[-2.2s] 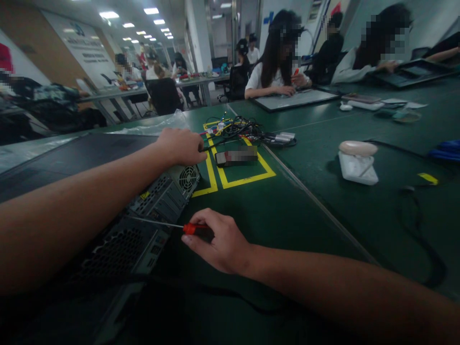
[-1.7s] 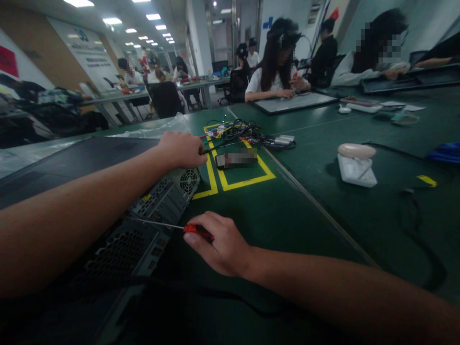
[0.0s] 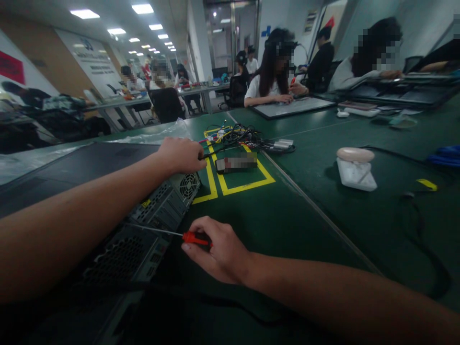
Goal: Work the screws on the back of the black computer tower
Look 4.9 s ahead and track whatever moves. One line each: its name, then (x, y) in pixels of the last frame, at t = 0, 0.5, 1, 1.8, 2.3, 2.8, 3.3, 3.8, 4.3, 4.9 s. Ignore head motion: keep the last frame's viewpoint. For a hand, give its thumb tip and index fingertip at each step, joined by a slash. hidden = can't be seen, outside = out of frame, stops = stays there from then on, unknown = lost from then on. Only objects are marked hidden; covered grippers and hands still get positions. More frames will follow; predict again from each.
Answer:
left hand: (205, 161)/(199, 157) (205, 161)/(199, 157) (204, 161)/(199, 157) (204, 161)/(199, 156) (204, 161)/(199, 157) (205, 166)/(201, 158) (206, 165)/(201, 158) (205, 163)/(202, 157) (194, 159)/(196, 150) (187, 155)/(192, 151)

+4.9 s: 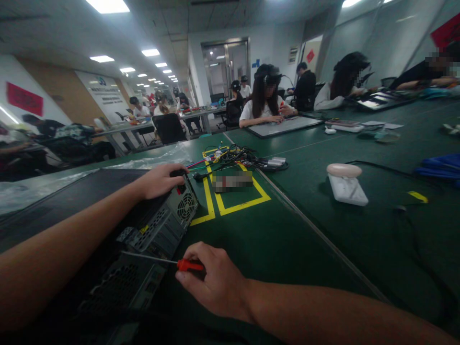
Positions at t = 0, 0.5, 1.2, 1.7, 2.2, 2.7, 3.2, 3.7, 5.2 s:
left hand: (184, 179)/(189, 174) (184, 179)/(188, 173) (184, 179)/(189, 174) (184, 178)/(190, 174) (184, 179)/(189, 174) (186, 179)/(189, 173) (198, 186)/(189, 184) (201, 183)/(198, 180) (198, 181)/(189, 177)

